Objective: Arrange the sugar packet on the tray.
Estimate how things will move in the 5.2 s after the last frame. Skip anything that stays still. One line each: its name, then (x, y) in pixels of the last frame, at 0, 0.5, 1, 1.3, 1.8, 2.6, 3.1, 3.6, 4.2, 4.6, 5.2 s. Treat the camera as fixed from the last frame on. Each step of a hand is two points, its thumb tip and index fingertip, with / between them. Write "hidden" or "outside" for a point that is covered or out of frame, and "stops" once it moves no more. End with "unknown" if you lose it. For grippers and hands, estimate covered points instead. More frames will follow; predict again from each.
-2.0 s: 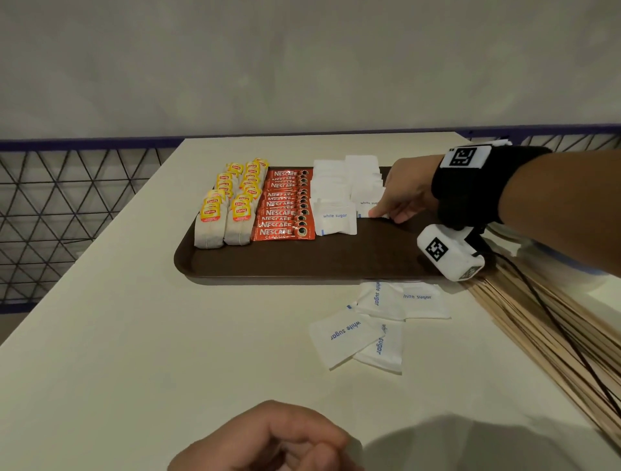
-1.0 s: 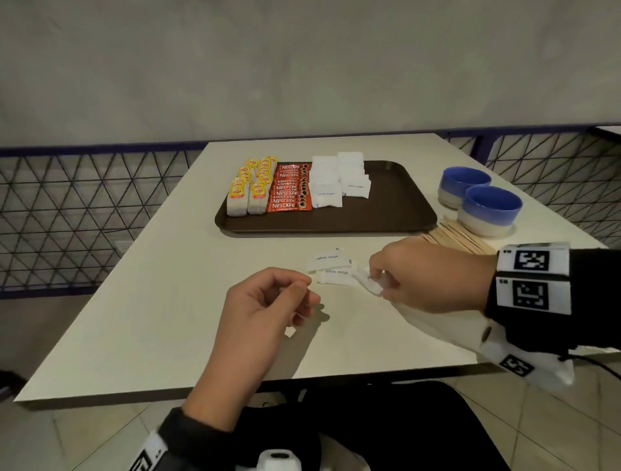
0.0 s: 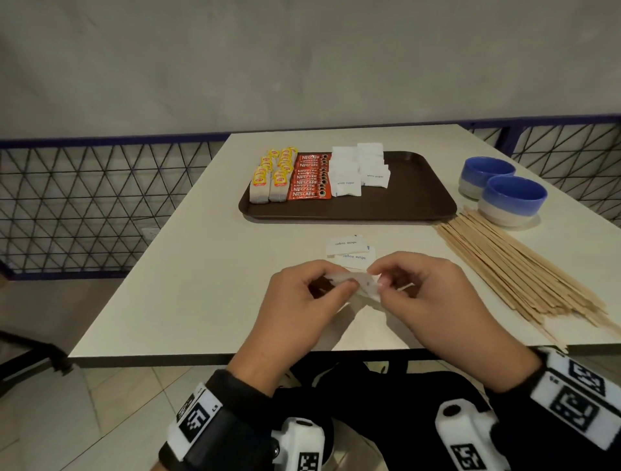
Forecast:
pair of white sugar packets: (357, 284) (332, 255) (335, 262) (334, 260) (321, 258) (329, 260) (334, 259) (347, 269) (388, 177) (377, 178) (374, 175)
left hand: (352, 283)/(357, 282) (318, 268)/(332, 263) (340, 272)/(339, 266) (327, 261)/(332, 270) (326, 262)/(337, 261) (329, 279)/(330, 243) (334, 275)/(327, 238) (341, 285)/(340, 244) (338, 283)/(341, 269) (372, 276)/(362, 285) unknown
right hand: (377, 289)/(365, 278) (363, 258)/(364, 247) (358, 266)/(361, 264) (351, 269)/(356, 243) (337, 288)/(320, 280) (347, 264)/(343, 259) (351, 266)/(343, 258) (354, 288)/(354, 283) (395, 188)/(398, 185) (386, 185)/(388, 182) (381, 182)/(384, 176)

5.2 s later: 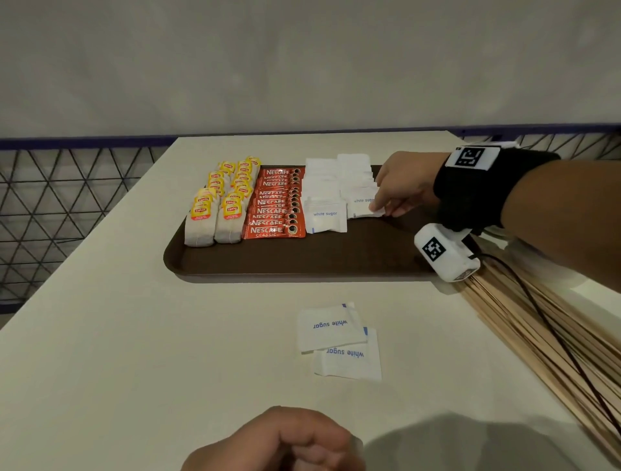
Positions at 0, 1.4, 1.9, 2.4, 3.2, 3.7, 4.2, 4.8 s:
pair of white sugar packets: (364, 203) (362, 213) (361, 208) (360, 205) (371, 217) stops
pair of white sugar packets: (341, 340) (341, 340) (341, 340) (341, 340) (334, 361) outside (328, 458) (357, 452)
right hand: (373, 211)/(375, 201) (370, 225)/(384, 209) (373, 223)/(376, 213) (371, 221)/(375, 213) (353, 385)/(329, 330) (343, 407)/(341, 451) (348, 423)/(365, 375) (395, 415)/(392, 379)

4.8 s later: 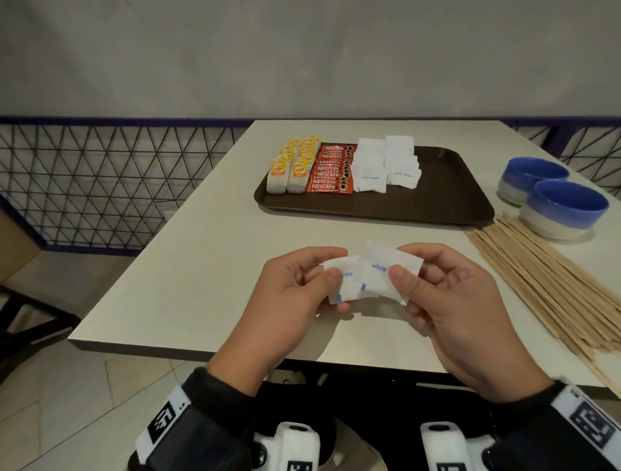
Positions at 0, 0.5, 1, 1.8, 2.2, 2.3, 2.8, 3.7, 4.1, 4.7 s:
pair of white sugar packets: (372, 273) (357, 275) (365, 270) (381, 281) (424, 171) (425, 168) (407, 179) (400, 180) stops
left hand: (334, 268)/(348, 254) (348, 281)/(351, 253) (351, 290)/(346, 245) (351, 296)/(351, 261) (363, 286)/(356, 265) (362, 293)/(356, 271) (370, 287)/(363, 278) (358, 286)/(363, 284) unknown
right hand: (397, 270)/(399, 253) (377, 274)/(378, 255) (381, 276)/(376, 266) (388, 291)/(386, 288) (431, 183)/(428, 178) (433, 178)/(431, 175) (414, 181)/(417, 180) (402, 187)/(411, 180) (399, 190)/(409, 183) (406, 193)/(417, 188)

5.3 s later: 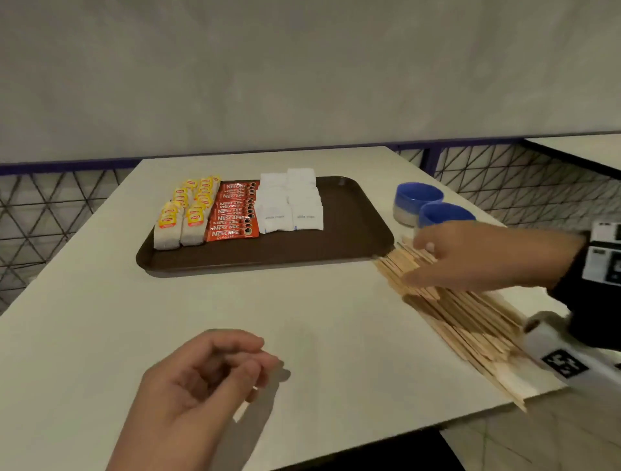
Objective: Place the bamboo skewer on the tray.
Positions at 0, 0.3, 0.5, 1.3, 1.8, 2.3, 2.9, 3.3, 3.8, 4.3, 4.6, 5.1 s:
bundle of bamboo skewers: (458, 309) (458, 309) (456, 311) (462, 289) (415, 289) (382, 284) (341, 233) (330, 258) (326, 280) (314, 302) (314, 290) (308, 299)
left hand: (252, 371)/(266, 364) (253, 373)/(265, 363) (247, 366)/(259, 358) (242, 367)/(258, 359) (254, 373)/(270, 366) (251, 368)/(267, 363) (332, 365)/(310, 293) (327, 373)/(309, 297) (348, 315)/(305, 230) (386, 143)/(369, 180) (401, 169)/(387, 176) (362, 227)/(327, 254)
right hand: (398, 276)/(416, 266) (431, 319)/(470, 275) (414, 320)/(456, 284) (467, 316)/(456, 293) (421, 301)/(416, 296) (389, 303)/(389, 303) (308, 272)/(310, 250) (291, 281)/(298, 274) (283, 326)/(293, 318) (265, 345)/(284, 336) (267, 336)/(279, 325) (258, 350)/(277, 334)

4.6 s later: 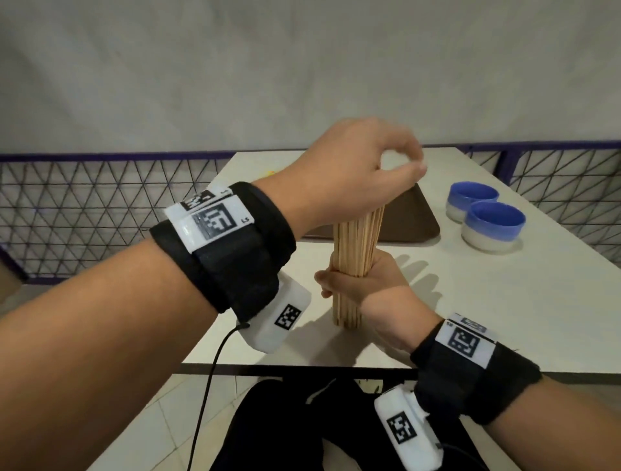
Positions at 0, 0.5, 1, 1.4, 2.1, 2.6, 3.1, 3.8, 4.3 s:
bundle of bamboo skewers: (355, 248) (350, 254) (353, 253) (356, 255) (392, 229) (400, 228) (398, 231) (374, 212) (372, 206)
left hand: (422, 158)/(416, 165) (393, 201)/(365, 217) (391, 187)/(388, 204) (407, 195)/(380, 212) (381, 246)/(367, 250) (369, 200)/(361, 216) (384, 233)/(378, 241) (396, 195)/(384, 193) (373, 152)/(359, 139)
right hand: (318, 276)/(328, 271) (311, 285)/(325, 279) (317, 281)/(324, 281) (312, 285)/(331, 287) (347, 260)/(346, 254) (355, 257)/(363, 254) (357, 250)/(357, 244) (354, 245)/(360, 221) (368, 243)/(365, 221)

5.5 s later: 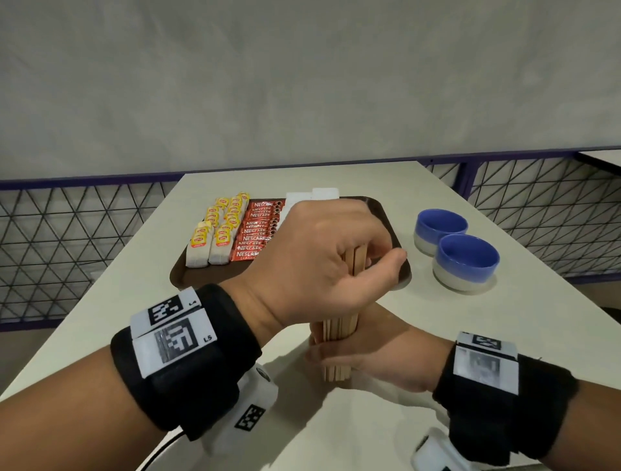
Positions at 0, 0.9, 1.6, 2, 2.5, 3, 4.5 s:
bundle of bamboo skewers: (342, 316) (327, 257) (364, 217) (364, 228) (362, 230) (360, 227) (349, 210)
brown serving tray: (272, 245) (272, 245) (272, 245) (272, 245) (272, 245) (272, 245) (286, 221)
left hand: (394, 243)/(376, 259) (323, 183)/(311, 200) (238, 291)/(226, 289) (234, 286)/(234, 289) (237, 286)/(237, 288) (242, 289)/(242, 290) (205, 248)/(189, 252)
right hand: (310, 357)/(313, 342) (316, 293)/(316, 266) (357, 232)/(370, 223) (354, 233)/(367, 230) (341, 229)/(365, 223) (347, 238)/(367, 232) (365, 247)/(378, 247)

